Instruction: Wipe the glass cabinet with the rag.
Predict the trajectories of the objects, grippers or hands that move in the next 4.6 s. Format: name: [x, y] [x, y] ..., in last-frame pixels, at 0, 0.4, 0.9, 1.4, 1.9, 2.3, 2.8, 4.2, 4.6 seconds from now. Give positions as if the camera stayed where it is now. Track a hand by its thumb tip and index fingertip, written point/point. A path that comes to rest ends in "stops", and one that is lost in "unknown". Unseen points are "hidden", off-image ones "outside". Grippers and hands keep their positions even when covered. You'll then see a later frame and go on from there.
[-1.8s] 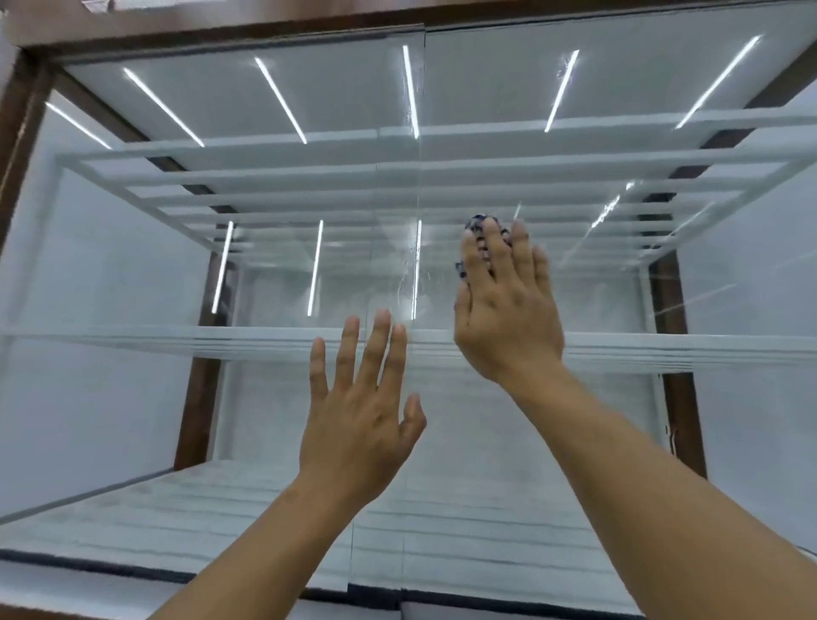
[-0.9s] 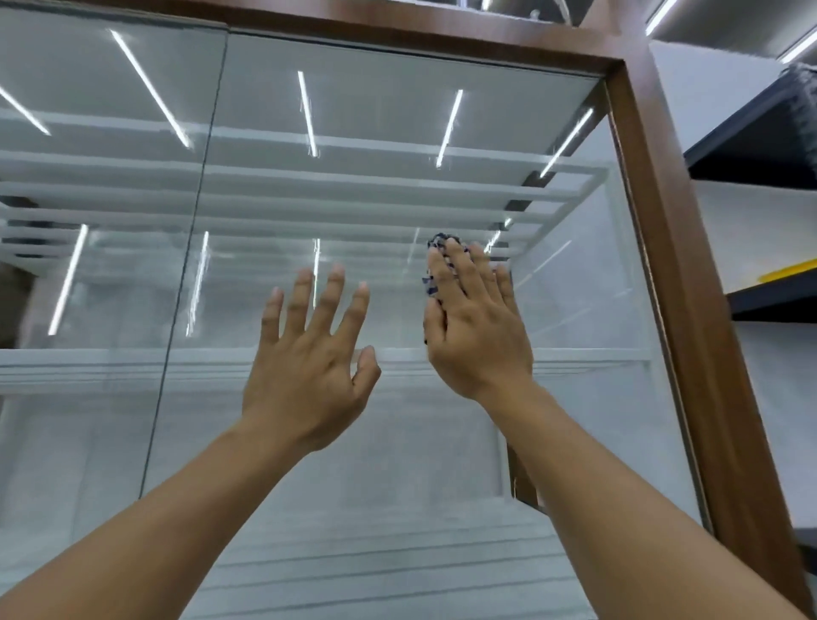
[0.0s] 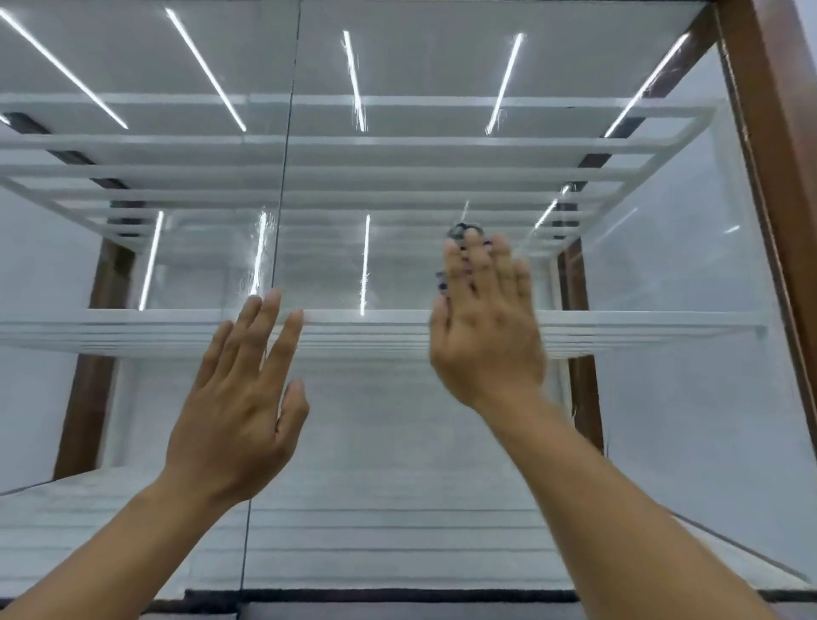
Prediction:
blue and white checkered rag: [461, 251] [325, 340] [606, 337] [698, 430] [309, 437] [434, 462] [771, 507] [333, 197] [392, 82]
left hand: [296, 380]/[297, 310] [298, 408]/[299, 332] [455, 428]/[453, 359] [364, 485]/[361, 405] [265, 513]/[255, 437] [338, 533]/[335, 439] [374, 495]/[372, 410] [257, 283]/[252, 219] [282, 124]/[276, 82]
right hand: [445, 295]/[459, 239] [311, 403]/[319, 337] [597, 379]/[602, 318] [682, 476]/[708, 409] [289, 505]/[304, 428] [418, 532]/[435, 449] [753, 552]/[772, 457] [329, 231]/[342, 180] [377, 111]/[399, 70]

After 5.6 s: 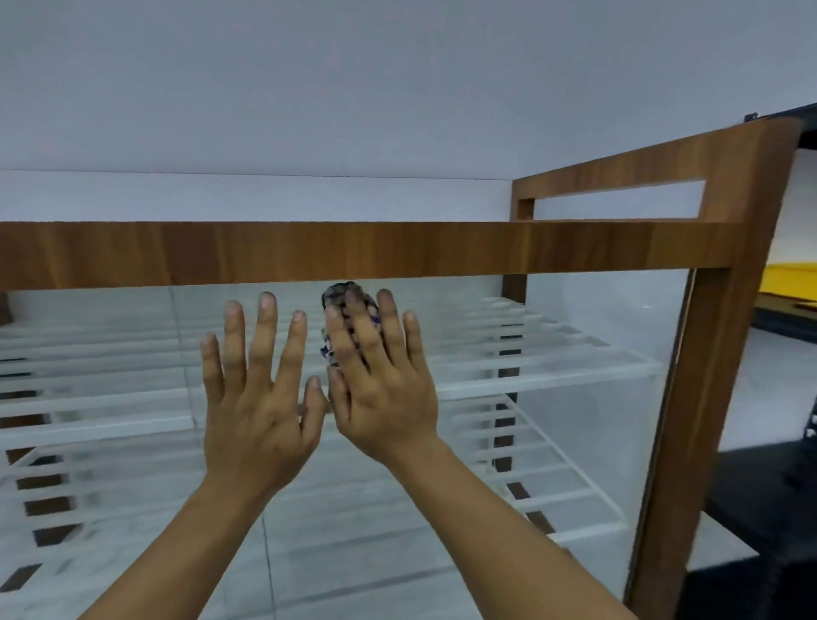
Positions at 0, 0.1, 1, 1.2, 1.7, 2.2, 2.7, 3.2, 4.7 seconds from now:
blue and white checkered rag: [346, 314] [404, 319] [605, 370] [513, 358] [394, 440] [611, 397] [728, 380] [717, 430] [665, 291]
left hand: [311, 373]/[289, 310] [345, 372]/[328, 310] [392, 434]/[378, 381] [341, 455]/[324, 399] [338, 481]/[325, 424] [499, 447]/[496, 391] [582, 425]/[571, 370] [650, 423]/[626, 371] [710, 344]/[753, 280]
right hand: [336, 357]/[342, 301] [396, 360]/[404, 306] [590, 390]/[617, 351] [495, 390]/[516, 345] [399, 471]/[397, 428] [600, 426]/[622, 388] [717, 403]/[729, 368] [679, 375]/[678, 394] [670, 303]/[658, 265]

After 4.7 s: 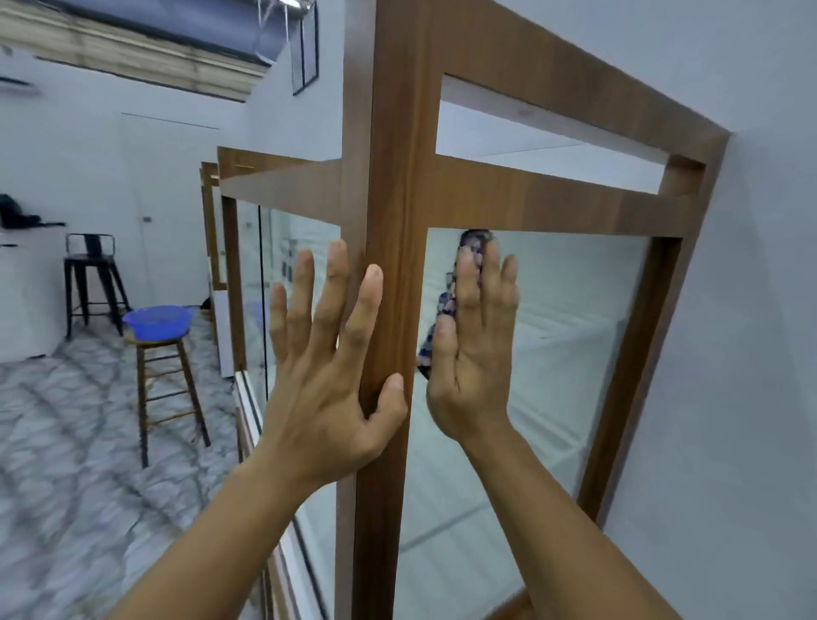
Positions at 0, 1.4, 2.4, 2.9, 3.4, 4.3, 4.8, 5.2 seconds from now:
blue and white checkered rag: [453, 288] [615, 271] [424, 388] [549, 387] [600, 393] [427, 527] [579, 448] [579, 476]
left hand: [399, 370]/[368, 258] [527, 327]/[519, 259] [454, 450]/[426, 375] [494, 467]/[482, 404] [463, 499]/[448, 441] [440, 600]/[423, 534] [444, 582]/[435, 526] outside/[415, 594]
right hand: [448, 308]/[471, 249] [610, 292]/[619, 253] [410, 430]/[438, 378] [542, 413]/[557, 371] [596, 411]/[606, 377] [405, 559]/[425, 519] [572, 470]/[586, 429] [573, 498]/[585, 456]

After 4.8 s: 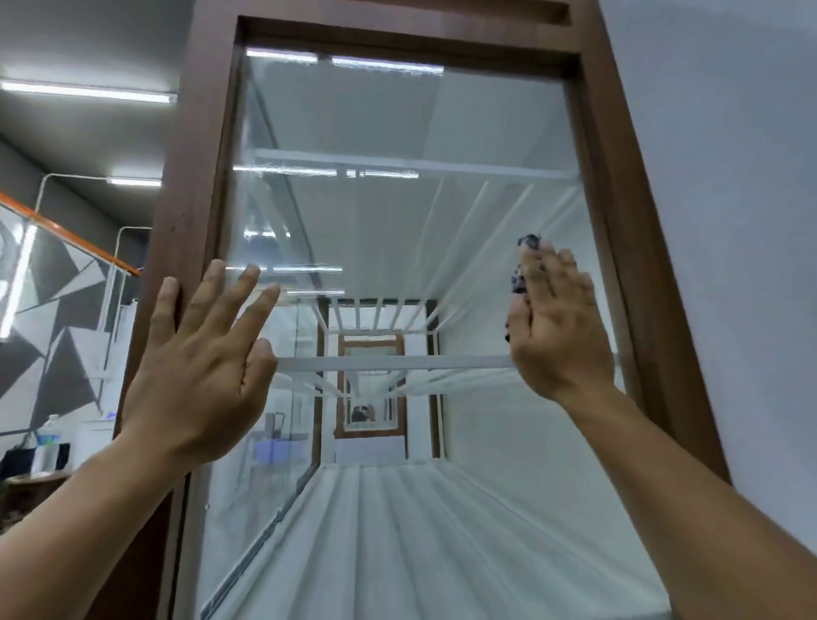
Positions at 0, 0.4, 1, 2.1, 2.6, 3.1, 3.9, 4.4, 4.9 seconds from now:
blue and white checkered rag: [523, 268] [558, 330] [263, 395] [557, 485] [342, 377] [584, 417] [424, 194] [430, 131] [427, 79]
left hand: [261, 337]/[271, 284] [210, 408]/[217, 334] [189, 417]/[202, 338] outside/[265, 522] [257, 502]/[245, 419] [308, 511]/[301, 424] [324, 236]/[319, 183] [323, 122]/[320, 81] [320, 105]/[301, 64]
right hand: [521, 297]/[530, 247] [551, 357]/[567, 308] [260, 451]/[266, 377] [550, 524]/[560, 452] [335, 431]/[348, 358] [580, 444]/[588, 383] [423, 216]/[429, 165] [431, 155]/[436, 111] [420, 102]/[433, 65]

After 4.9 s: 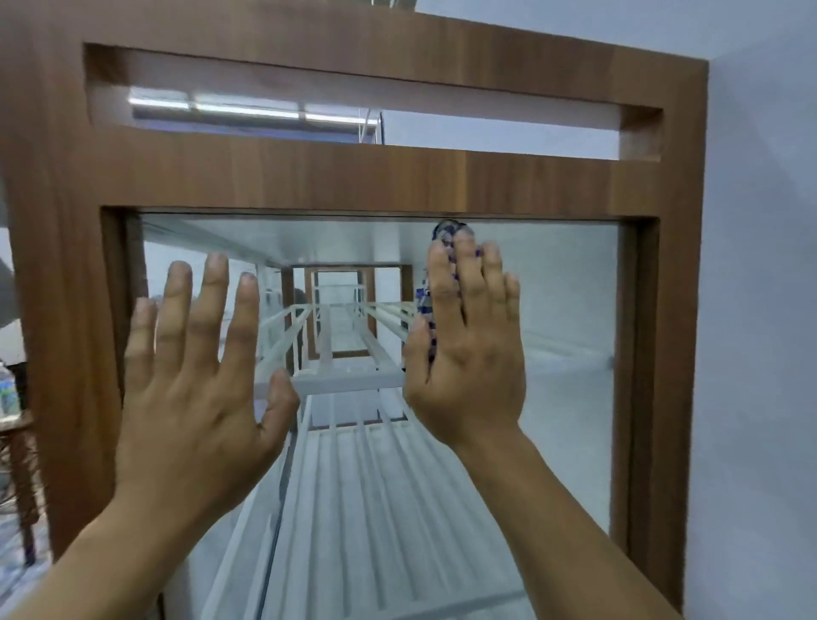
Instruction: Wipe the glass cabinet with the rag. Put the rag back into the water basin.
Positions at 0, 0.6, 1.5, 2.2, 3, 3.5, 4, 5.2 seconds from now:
blue and white checkered rag: [437, 271] [452, 269] [430, 368] [301, 435] outside outside outside [79, 521]
left hand: [276, 365]/[236, 272] [228, 374]/[214, 276] [223, 385]/[181, 297] [226, 523]/[210, 431] outside outside outside [30, 508]/[53, 512]
right hand: [424, 315]/[447, 243] [440, 305]/[468, 246] [406, 397]/[442, 331] [287, 480]/[298, 414] outside outside outside [74, 516]/[88, 507]

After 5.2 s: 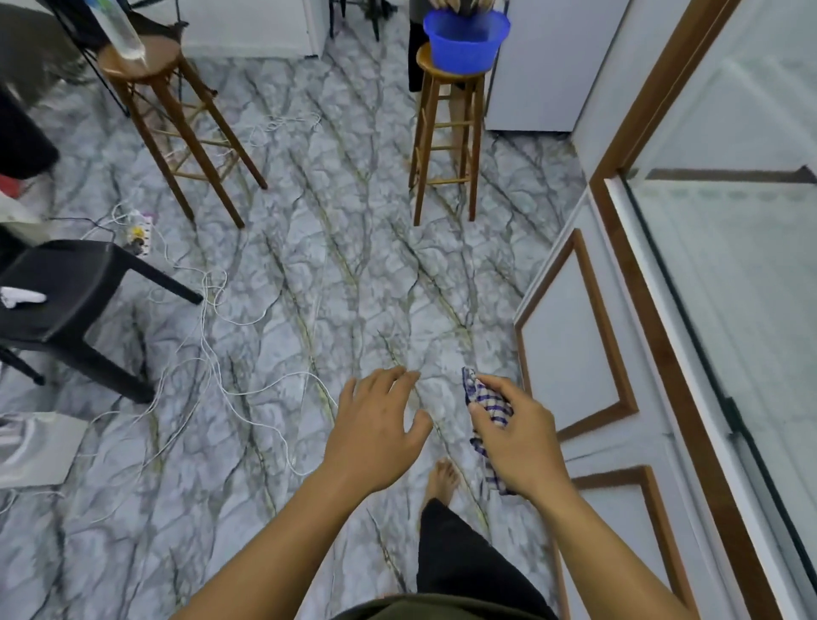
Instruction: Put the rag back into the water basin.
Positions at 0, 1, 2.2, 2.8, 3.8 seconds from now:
blue and white checkered rag: [488, 414] [432, 114] [444, 14] [444, 30] [443, 33]
left hand: [425, 408]/[417, 368] [401, 91]/[404, 103] [440, 12]/[446, 11] [438, 25]/[439, 22] [440, 21]/[442, 22]
right hand: [475, 404]/[477, 377] [425, 107]/[429, 98] [447, 11]/[451, 5] [458, 31]/[458, 29] [454, 31]/[456, 35]

